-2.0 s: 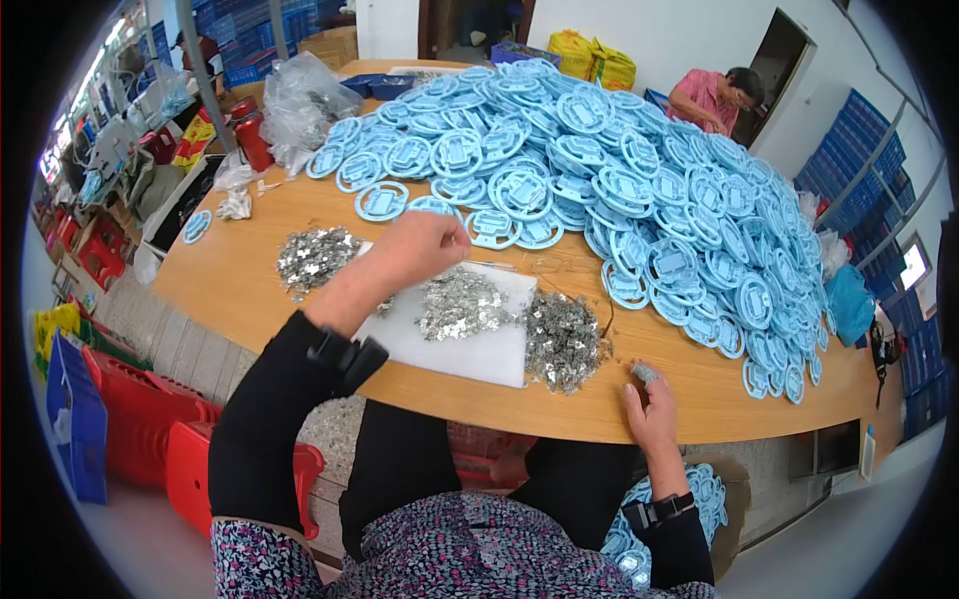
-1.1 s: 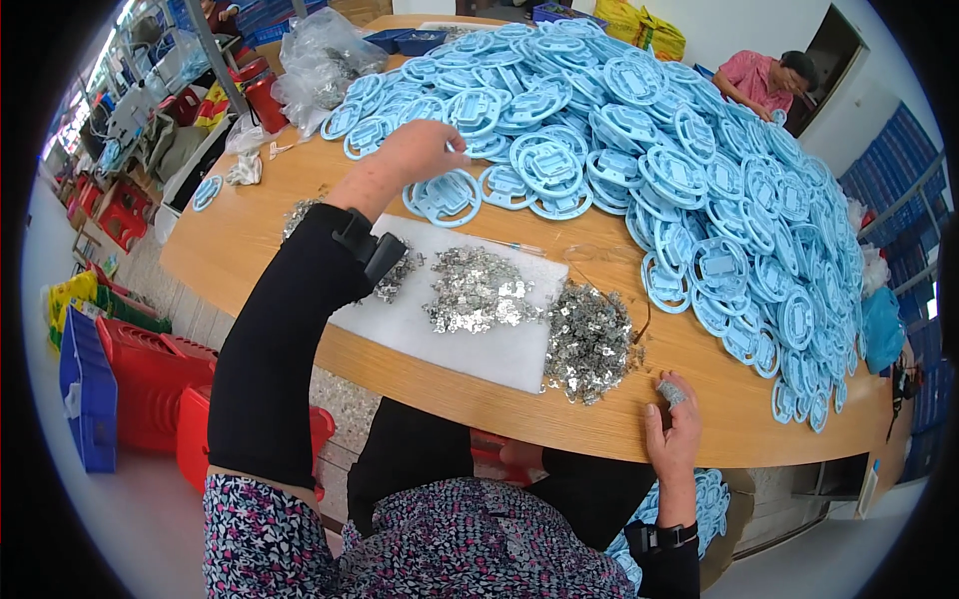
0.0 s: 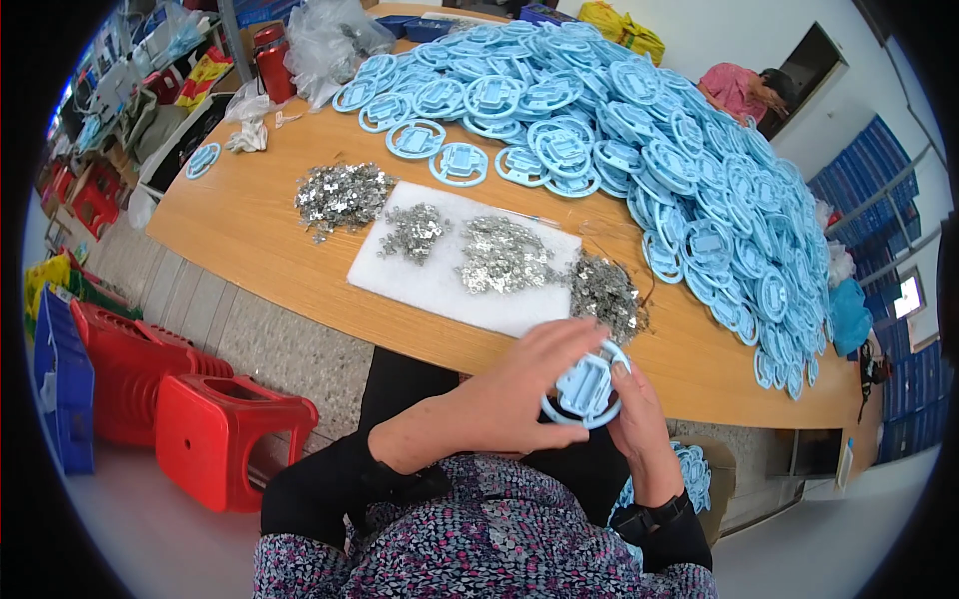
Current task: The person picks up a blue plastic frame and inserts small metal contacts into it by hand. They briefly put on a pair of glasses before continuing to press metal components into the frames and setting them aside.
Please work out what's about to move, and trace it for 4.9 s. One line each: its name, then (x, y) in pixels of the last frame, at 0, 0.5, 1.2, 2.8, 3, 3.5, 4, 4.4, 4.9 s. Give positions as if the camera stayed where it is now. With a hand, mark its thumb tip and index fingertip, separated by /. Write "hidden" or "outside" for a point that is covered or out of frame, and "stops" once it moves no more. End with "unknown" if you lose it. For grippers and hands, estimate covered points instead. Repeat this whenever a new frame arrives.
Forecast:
light blue round plastic frame: (586, 385) (616, 373) (680, 344) stops
metal-rimmed glasses: (614, 238) (608, 239) (600, 241) (634, 362) (607, 378) (596, 395) (615, 379) (706, 469) (716, 492)
left hand: (581, 412)/(606, 332) (539, 372)/(544, 341) (578, 251)/(588, 241) (629, 370)/(634, 347) (607, 349)/(597, 383) (589, 365)/(580, 407) (595, 342)/(612, 325) (720, 479)/(742, 490) (732, 536)/(810, 512)
right hand: (617, 364)/(593, 350) (658, 367)/(637, 348) (707, 336)/(707, 334) (682, 345)/(658, 337) (673, 366)/(644, 360) (640, 380)/(643, 361) (715, 380)/(708, 358) (834, 472)/(801, 471) (832, 524)/(820, 521)

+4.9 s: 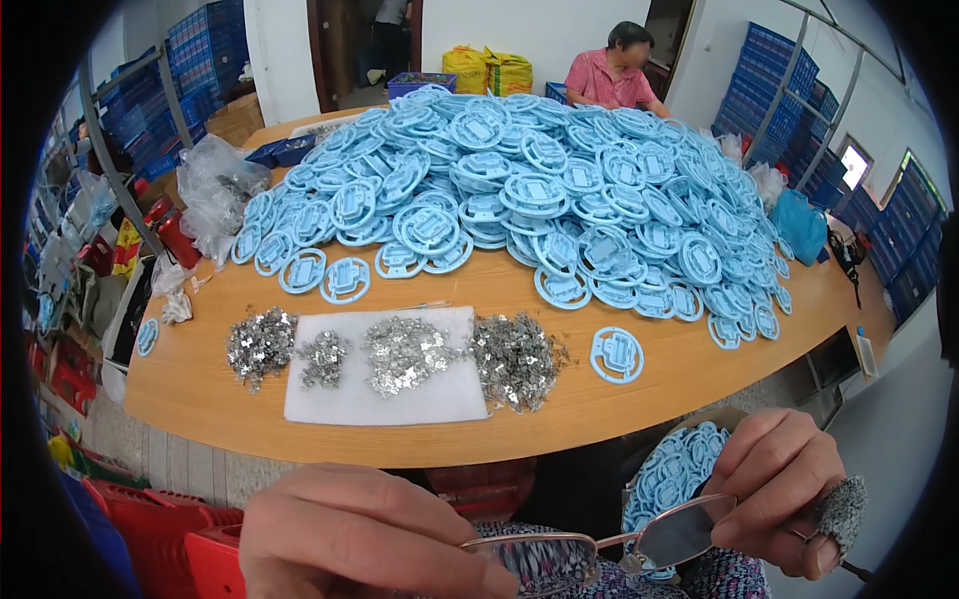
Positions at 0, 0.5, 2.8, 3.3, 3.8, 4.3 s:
metal-rimmed glasses: (611, 542) outside hidden hidden (481, 500) (493, 416)
right hand: (760, 563)/(740, 564) (804, 596)/(817, 587) outside/(799, 577) outside/(773, 587) (631, 457)/(607, 447) (540, 380)/(527, 429)

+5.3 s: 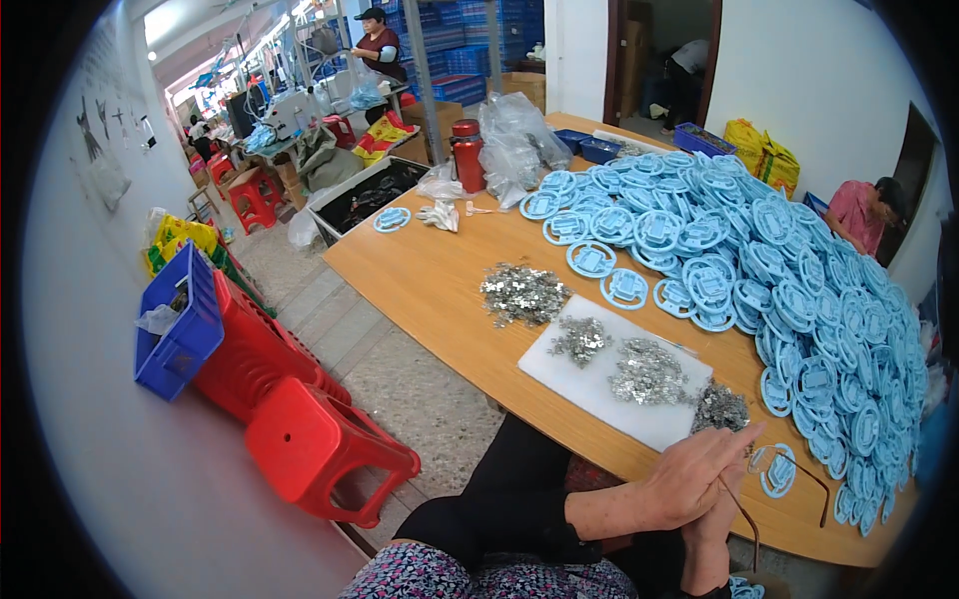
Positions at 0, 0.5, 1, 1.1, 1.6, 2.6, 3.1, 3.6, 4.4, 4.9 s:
metal-rimmed glasses: (754, 457) (756, 450) (753, 465) (751, 471) (750, 473) (750, 482) (812, 531) (779, 551) (785, 578) (782, 573)
left hand: (734, 465)/(757, 416) (740, 465)/(762, 423) (742, 470)/(762, 429) (737, 463)/(755, 424) (741, 472)/(761, 427) (737, 446)/(747, 429) (722, 543)/(773, 517) (706, 558)/(732, 538) outside outside
right hand: (733, 454)/(709, 443) (739, 459)/(713, 460) (752, 466)/(727, 455) (758, 467)/(730, 468) (770, 462)/(729, 459) (800, 492)/(808, 474) unknown

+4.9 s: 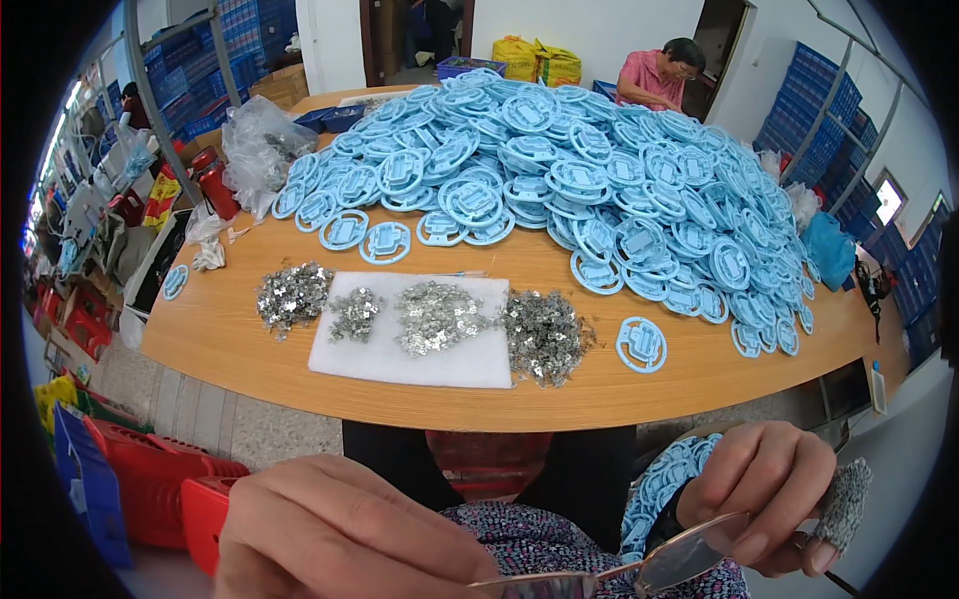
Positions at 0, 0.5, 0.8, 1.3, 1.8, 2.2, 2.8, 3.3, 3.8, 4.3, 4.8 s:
light blue round plastic frame: (385, 243) (385, 243) (385, 243) (385, 243) (385, 243) (390, 238) (518, 304) (559, 405) (637, 384) (673, 365) (671, 370)
right hand: (792, 587)/(822, 562) (768, 584)/(785, 554) (765, 567)/(802, 536) (735, 489)/(777, 459) (654, 359)/(649, 353) (643, 373)/(638, 369) (563, 368)/(547, 347) (584, 408)/(565, 406) (664, 388)/(654, 364) (688, 373)/(679, 360) (684, 380)/(676, 365)

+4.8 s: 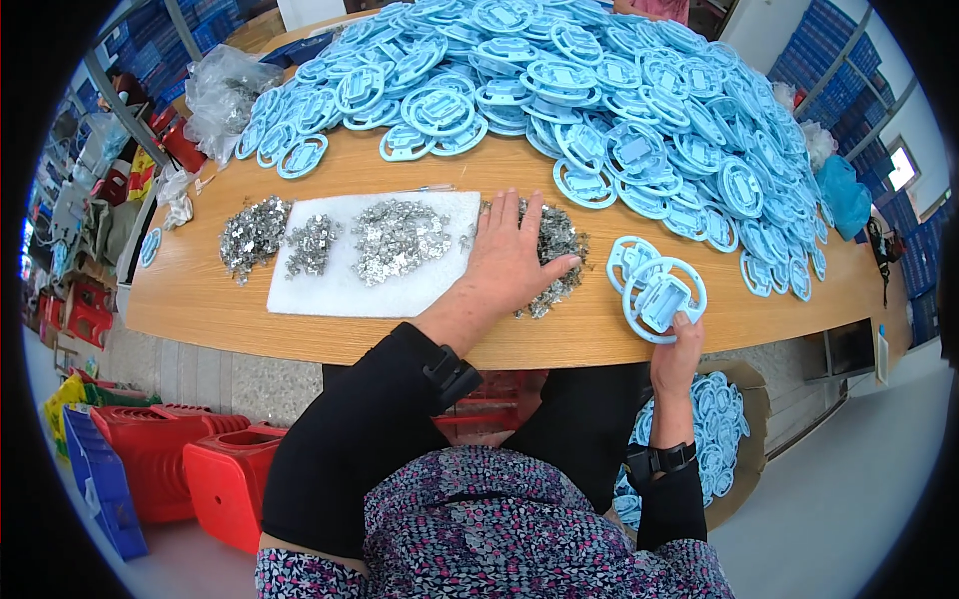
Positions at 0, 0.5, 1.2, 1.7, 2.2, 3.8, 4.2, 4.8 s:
thin needle tool: (429, 187) (429, 187) (429, 187) (447, 189) (467, 192) (422, 184) stops
white foam pad: (376, 255) (376, 255) (376, 255) (376, 255) (376, 255) (402, 259) (396, 256) (398, 252)
left hand: (572, 260)/(534, 191) (561, 269)/(522, 202) (466, 208)/(459, 201) (472, 215)/(463, 215) (480, 206)/(472, 203) (489, 311)/(497, 304) (488, 300)/(489, 293) (433, 169)/(433, 168)

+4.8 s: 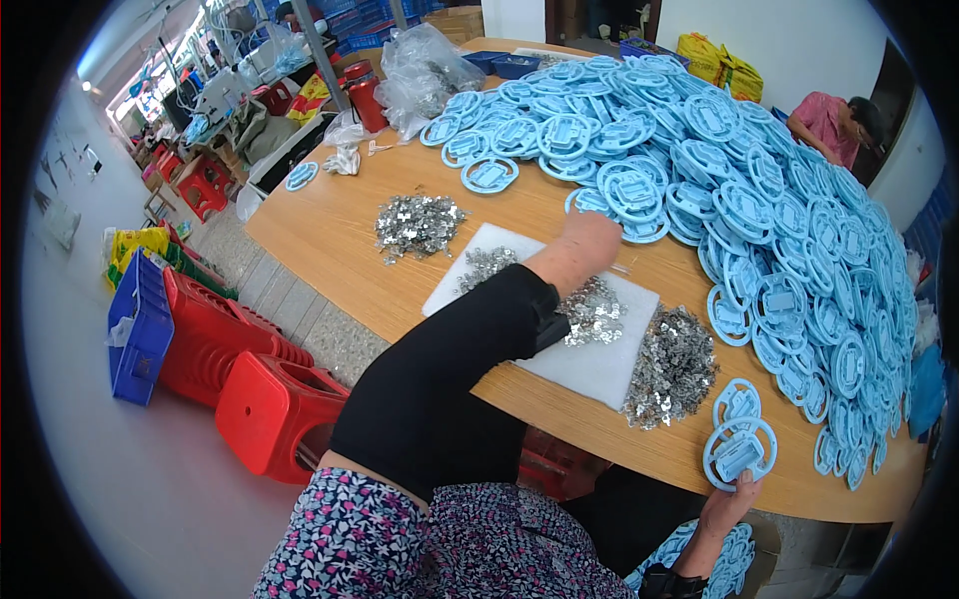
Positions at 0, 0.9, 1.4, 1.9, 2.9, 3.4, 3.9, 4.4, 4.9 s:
light blue round plastic frame: (739, 454) (724, 444) (578, 411) (568, 401) (554, 399) (540, 374) (531, 357) (507, 397) (462, 389)
left hand: (602, 240)/(602, 238) (493, 303)/(501, 289) (506, 290)/(513, 256) (491, 223)/(489, 195) (442, 202)/(436, 200) (448, 185)/(455, 173) (501, 304)/(511, 292) (496, 360)/(514, 353) (462, 355)/(480, 350)
right hand: (747, 471)/(751, 446) (745, 471)/(749, 433) (590, 431)/(585, 402) (576, 421)/(571, 394) (561, 416)/(558, 391) (556, 381)/(546, 373) (542, 373)/(532, 367) (546, 408)/(546, 397) (502, 313)/(509, 310)

